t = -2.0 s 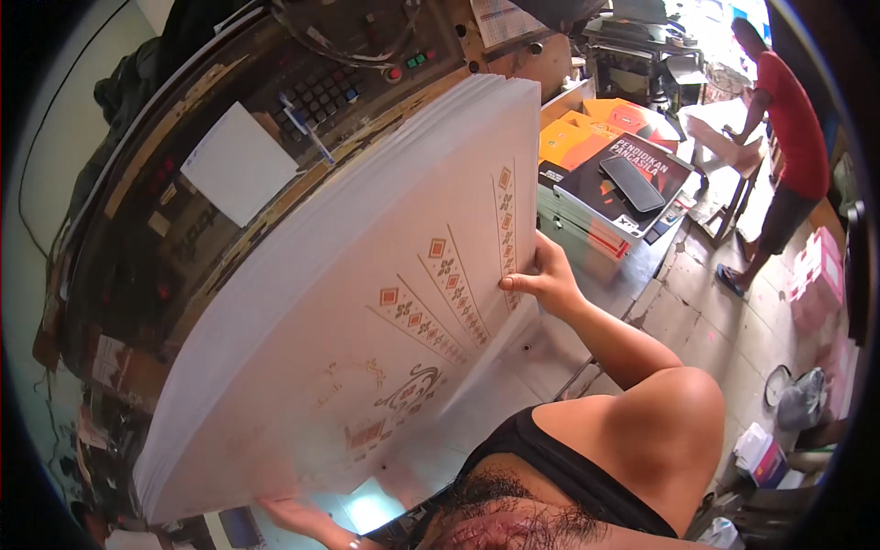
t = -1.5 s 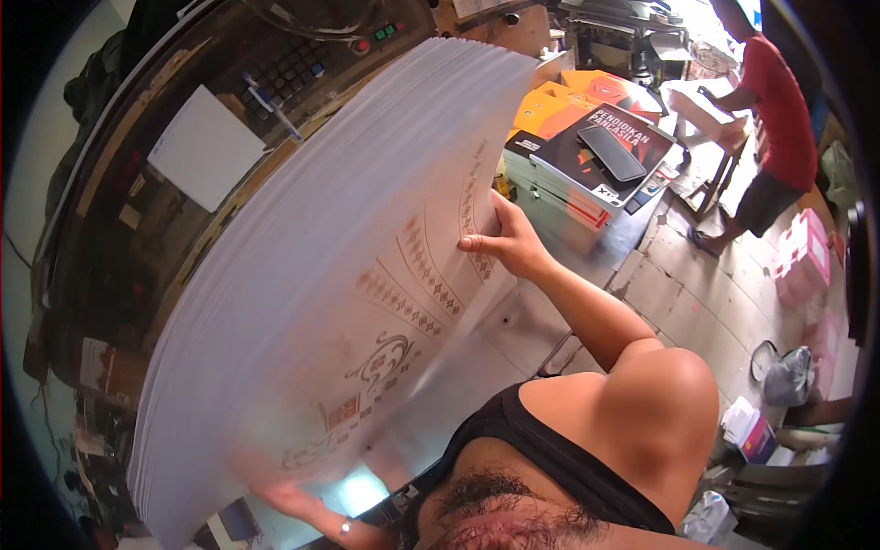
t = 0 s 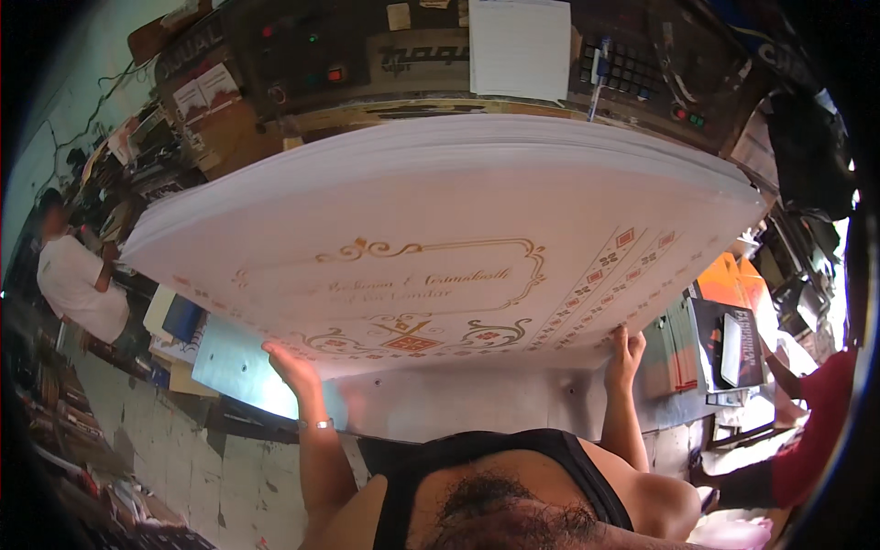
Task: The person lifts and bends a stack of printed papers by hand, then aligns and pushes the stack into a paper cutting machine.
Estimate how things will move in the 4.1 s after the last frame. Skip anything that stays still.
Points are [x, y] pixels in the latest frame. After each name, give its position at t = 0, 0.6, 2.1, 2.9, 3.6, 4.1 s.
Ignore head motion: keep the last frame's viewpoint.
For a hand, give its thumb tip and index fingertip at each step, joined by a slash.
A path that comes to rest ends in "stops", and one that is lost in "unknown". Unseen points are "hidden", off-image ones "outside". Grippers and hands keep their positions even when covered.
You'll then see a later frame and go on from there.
stack of white sheets with ornamental print: [433, 268] [453, 277] [460, 300] [449, 318] [451, 319] [459, 356]
left hand: [261, 342]/[275, 323] [253, 335]/[269, 324] [300, 283]/[321, 296] [275, 292]/[290, 315] [195, 476]/[180, 447] [234, 397]/[213, 365]
right hand: [623, 323]/[615, 323] [634, 332]/[624, 338] [628, 305]/[609, 310] [624, 295]/[606, 307] [624, 293]/[601, 303] [774, 256]/[740, 231]

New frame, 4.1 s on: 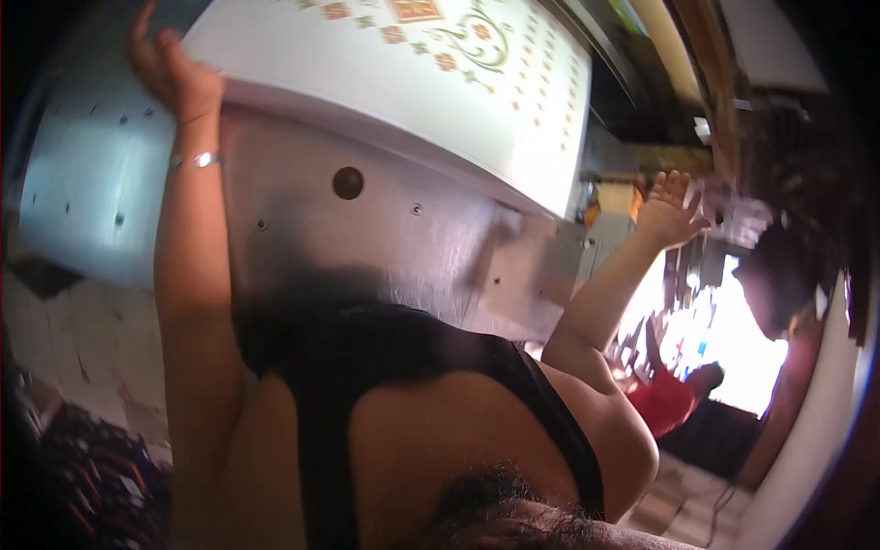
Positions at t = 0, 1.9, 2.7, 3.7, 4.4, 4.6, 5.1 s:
stack of white sheets with ornamental print: [440, 55] [474, 3] outside outside outside outside outside
left hand: [173, 24]/outside outside outside [402, 0]/[311, 2] outside outside outside
right hand: [705, 223]/[694, 183] [588, 142]/[580, 114] [606, 84]/[582, 59] [600, 63]/[559, 35] [585, 132]/[574, 107] [588, 135]/[575, 106] [583, 143]/[576, 119]

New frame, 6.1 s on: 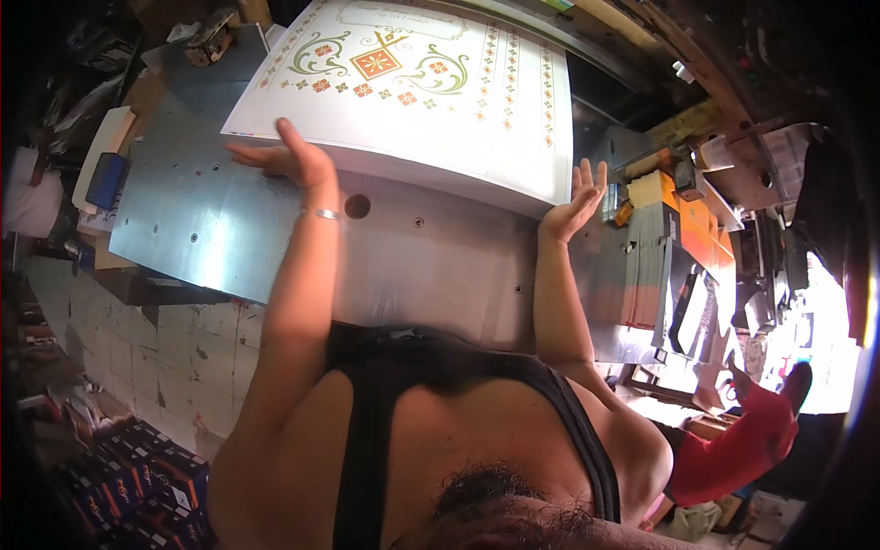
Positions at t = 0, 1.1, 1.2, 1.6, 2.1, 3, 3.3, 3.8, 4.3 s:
stack of white sheets with ornamental print: [419, 89] [424, 97] [426, 97] [419, 96] [409, 96] [383, 100] [407, 96] [423, 96] [438, 100]
left hand: [285, 112]/[230, 144] [303, 123]/[256, 133] [301, 119]/[251, 131] [264, 127]/[276, 132] [262, 130]/[298, 138] [279, 135]/[300, 130] [332, 144]/[360, 141] [299, 141]/[363, 142] [314, 132]/[356, 153]
right hand: [598, 190]/[600, 163] [596, 100]/[568, 83] [587, 96]/[553, 80] [646, 165]/[636, 149] [418, 264]/[419, 251] [391, 273]/[414, 254] [526, 261]/[536, 271] [612, 151]/[564, 118] [578, 218]/[577, 168]

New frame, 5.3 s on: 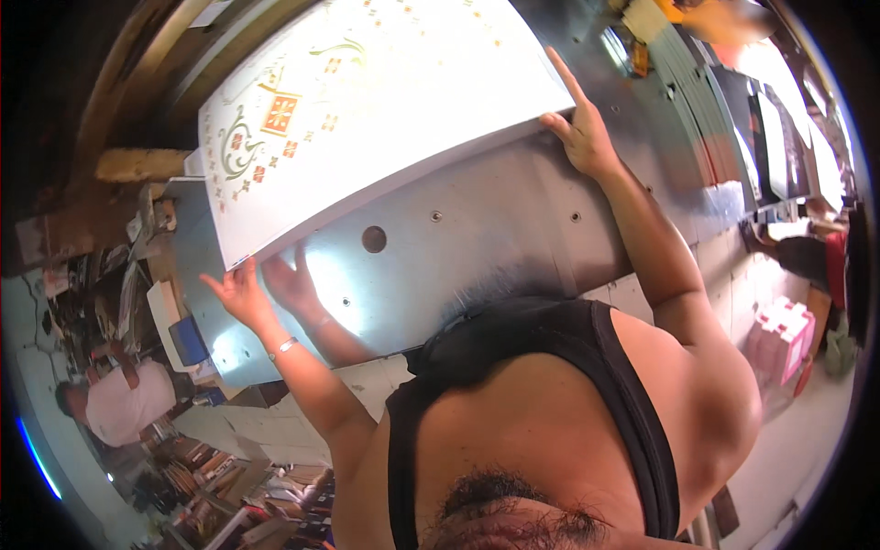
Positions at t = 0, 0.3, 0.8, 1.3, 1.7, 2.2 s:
stack of white sheets with ornamental print: [351, 110] [369, 101] [399, 86] [408, 91] stops
left hand: [249, 253]/[208, 266] [309, 207]/[226, 196] [480, 162]/[461, 64] [456, 153]/[463, 72] [458, 151]/[467, 72] [452, 143]/[461, 59]
right hand: [534, 113]/[555, 49] [531, 112]/[551, 49] [634, 75]/[601, 37] [551, 143]/[556, 55] [552, 134]/[573, 53] [544, 93]/outside

